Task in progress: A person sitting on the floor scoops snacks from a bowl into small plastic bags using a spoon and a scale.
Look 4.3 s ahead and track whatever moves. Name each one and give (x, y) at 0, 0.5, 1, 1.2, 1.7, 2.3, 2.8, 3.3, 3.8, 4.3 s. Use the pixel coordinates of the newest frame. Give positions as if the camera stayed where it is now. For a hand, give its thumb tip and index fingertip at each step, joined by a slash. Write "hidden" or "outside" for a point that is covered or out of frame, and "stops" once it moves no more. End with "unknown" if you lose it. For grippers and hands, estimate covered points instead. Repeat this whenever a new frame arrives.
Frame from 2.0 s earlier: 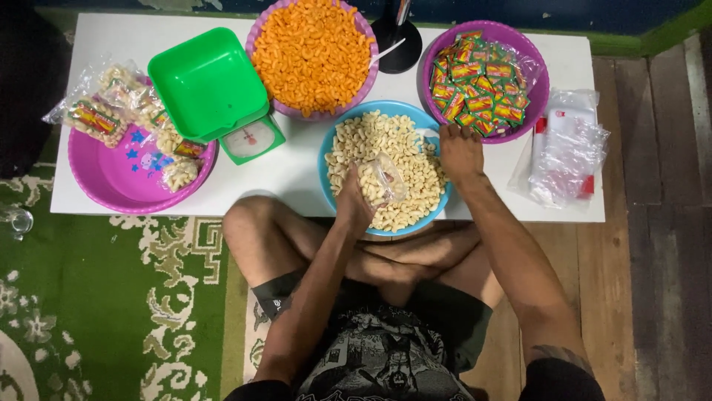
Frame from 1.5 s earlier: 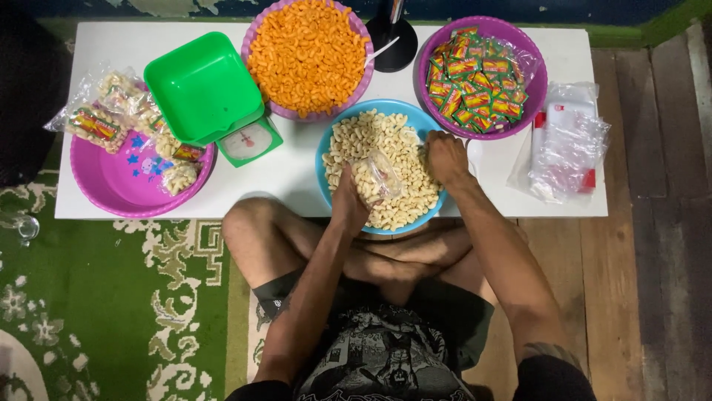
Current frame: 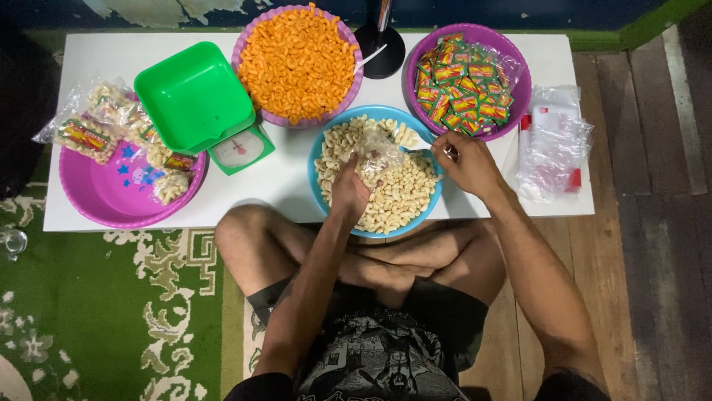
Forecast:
small clear plastic bag of pale snacks: (377, 155) (388, 157) (389, 161) (391, 162) (385, 161) (379, 181) (388, 162) (351, 158) (351, 167) (363, 167)
white plastic spoon: (421, 149) (425, 148) (423, 149) (422, 150) (414, 149) (397, 179) (401, 152) (433, 136) (419, 156) (419, 151)
left hand: (359, 132)/(344, 143) (368, 133)/(357, 137) (367, 146)/(384, 147) (371, 145)/(389, 149) (366, 140)/(389, 156) (372, 150)/(389, 172) (364, 162)/(366, 145) (332, 164)/(343, 148) (317, 152)/(337, 152) (343, 154)/(341, 156)
right hand: (437, 154)/(437, 149) (438, 152)/(438, 150) (437, 150)/(442, 149) (435, 150)/(441, 148) (437, 151)/(441, 148) (412, 179)/(415, 183) (419, 154)/(429, 159) (445, 146)/(449, 140) (428, 162)/(434, 162) (428, 159)/(430, 158)

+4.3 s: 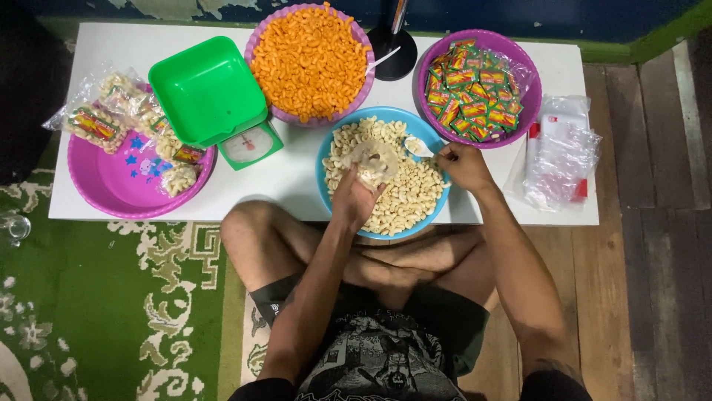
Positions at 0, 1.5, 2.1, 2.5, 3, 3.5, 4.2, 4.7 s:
small clear plastic bag of pale snacks: (374, 165) (397, 163) (393, 164) (393, 167) (383, 152) (376, 154) (386, 150) (401, 155)
white plastic spoon: (428, 153) (425, 152) (421, 161) (422, 157) (443, 142) (430, 147) (442, 137) (428, 142)
left hand: (356, 151)/(352, 153) (377, 143)/(403, 155) (376, 142)/(398, 149) (371, 138)/(402, 150) (367, 157)/(364, 144) (368, 161)/(360, 145) (370, 159)/(370, 152) (383, 157)/(387, 141)
right hand: (437, 161)/(439, 160) (446, 154)/(450, 155) (444, 163)/(448, 164) (444, 158)/(449, 162) (454, 150)/(459, 147) (441, 154)/(445, 151) (454, 149)/(453, 146) (445, 151)/(444, 147)

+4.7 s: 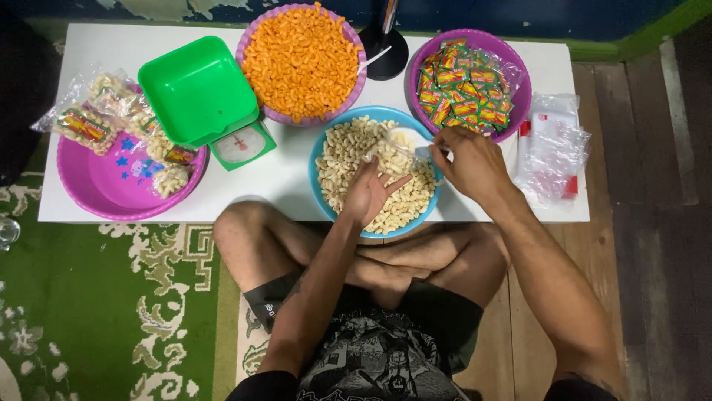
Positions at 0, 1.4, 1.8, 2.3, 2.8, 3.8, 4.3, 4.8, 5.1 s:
small clear plastic bag of pale snacks: (394, 156) (386, 179) (381, 180) (380, 180) (384, 160) (383, 168) (389, 175) (388, 180) (382, 167)
white plastic spoon: (421, 143) (406, 170) (405, 175) (404, 175) (428, 149) (406, 169) (413, 154) (407, 173) (411, 168)
left hand: (375, 158)/(380, 142) (380, 134)/(403, 168) (373, 141)/(399, 171) (370, 144)/(396, 172) (356, 141)/(383, 135) (381, 169)/(370, 160) (377, 174)/(369, 168) (382, 175)/(372, 172) (362, 145)/(365, 138)
right hand: (438, 151)/(437, 148) (423, 172)/(430, 175) (425, 179)/(436, 183) (423, 175)/(435, 182) (438, 158)/(440, 154) (402, 175)/(402, 176) (410, 175)/(410, 170) (389, 191)/(403, 152) (391, 191)/(407, 190)

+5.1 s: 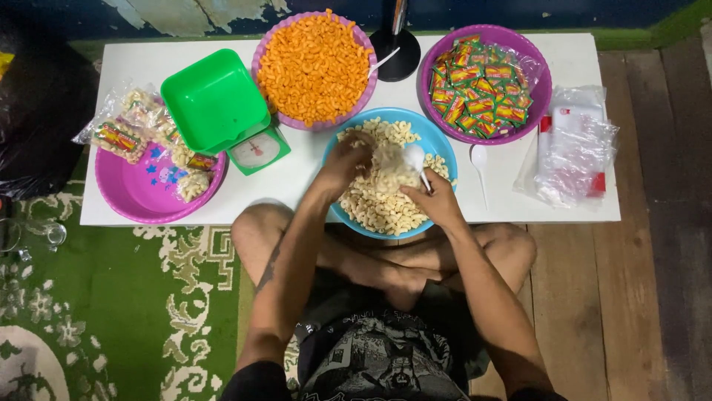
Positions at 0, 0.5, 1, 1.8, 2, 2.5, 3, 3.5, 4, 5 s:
small clear plastic bag of pale snacks: (390, 169) (398, 164) (388, 167) (363, 170) (367, 168) (369, 166) (372, 162) (384, 159) (395, 164) (377, 160)
white plastic spoon: (421, 169) (436, 159) (417, 172) (438, 144) (436, 138) (432, 143) (427, 148) (438, 146) (425, 148) (457, 147)
left hand: (369, 148)/(373, 140) (376, 163)/(376, 158) (359, 153)/(364, 158) (336, 158)/(349, 161) (345, 169)/(362, 172) (347, 173)/(351, 163) (352, 163)/(349, 157) (361, 161)/(355, 153) (377, 159)/(384, 154) (349, 155)/(358, 161)
right hand: (401, 193)/(417, 191) (416, 177)/(430, 158) (412, 185)/(424, 183) (448, 152)/(451, 153) (446, 148)/(451, 144) (425, 154)/(429, 156) (435, 154)/(437, 160) (454, 155)/(452, 158) (439, 156)/(444, 155) (472, 154)/(479, 157)

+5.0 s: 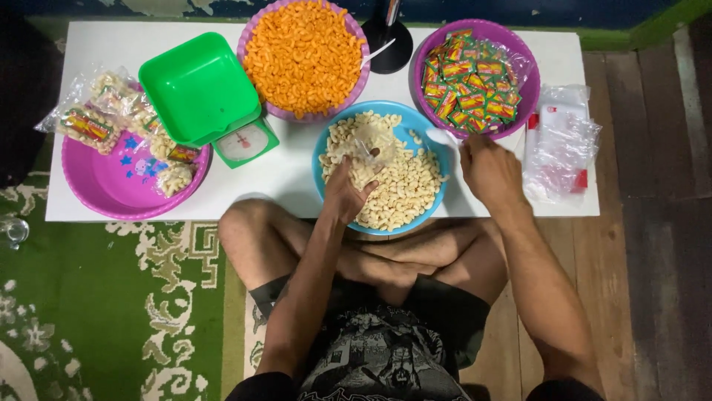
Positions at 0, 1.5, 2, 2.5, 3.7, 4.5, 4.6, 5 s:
small clear plastic bag of pale snacks: (369, 153) (377, 165) (380, 161) (382, 162) (394, 165) (390, 177) stops
white plastic spoon: (449, 140) (430, 170) (434, 169) (436, 166) (424, 140) (413, 180) (413, 181) (417, 159)
left hand: (342, 148)/(349, 154) (360, 154)/(350, 160) (361, 152)/(349, 161) (366, 153)/(344, 164) (379, 159)/(381, 158) (372, 164)/(385, 168) stops
right hand: (465, 149)/(471, 152) (430, 179)/(435, 179) (444, 173)/(445, 178) (449, 171)/(446, 176) (443, 149)/(441, 146) (432, 176)/(439, 182) (432, 176)/(442, 184) (438, 164)/(446, 166)

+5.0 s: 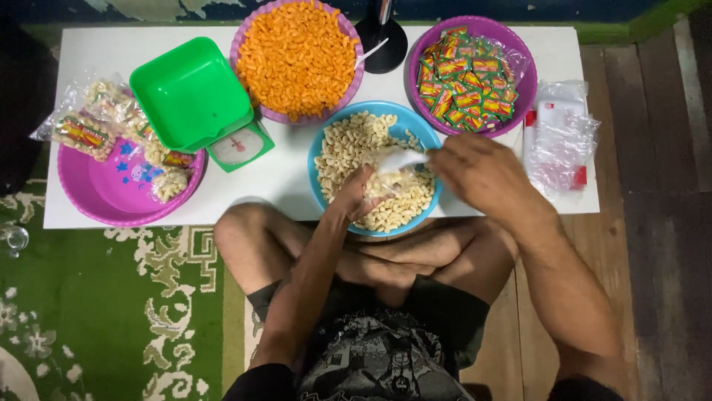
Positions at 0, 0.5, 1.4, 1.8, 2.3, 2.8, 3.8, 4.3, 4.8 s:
small clear plastic bag of pale snacks: (388, 178) (374, 168) (376, 159) (375, 155) (383, 160) (386, 165) (381, 185) (379, 190) (375, 172)
white plastic spoon: (413, 158) (434, 143) (425, 157) (435, 139) (415, 154) (418, 156) (412, 172) (402, 177) (428, 154)
left hand: (368, 164)/(381, 165) (350, 152)/(351, 163) (364, 164)/(348, 180) (364, 165)/(348, 181) (378, 165)/(366, 159) (364, 155)/(379, 160) (362, 172)/(382, 173) (361, 173)/(386, 177) (350, 158)/(374, 165)
right hand: (433, 163)/(442, 165) (445, 151)/(449, 151) (434, 159)/(435, 161) (451, 153)/(447, 152) (426, 162)/(429, 161) (441, 155)/(445, 155) (433, 175)/(445, 179) (425, 177)/(426, 175) (450, 157)/(460, 168)

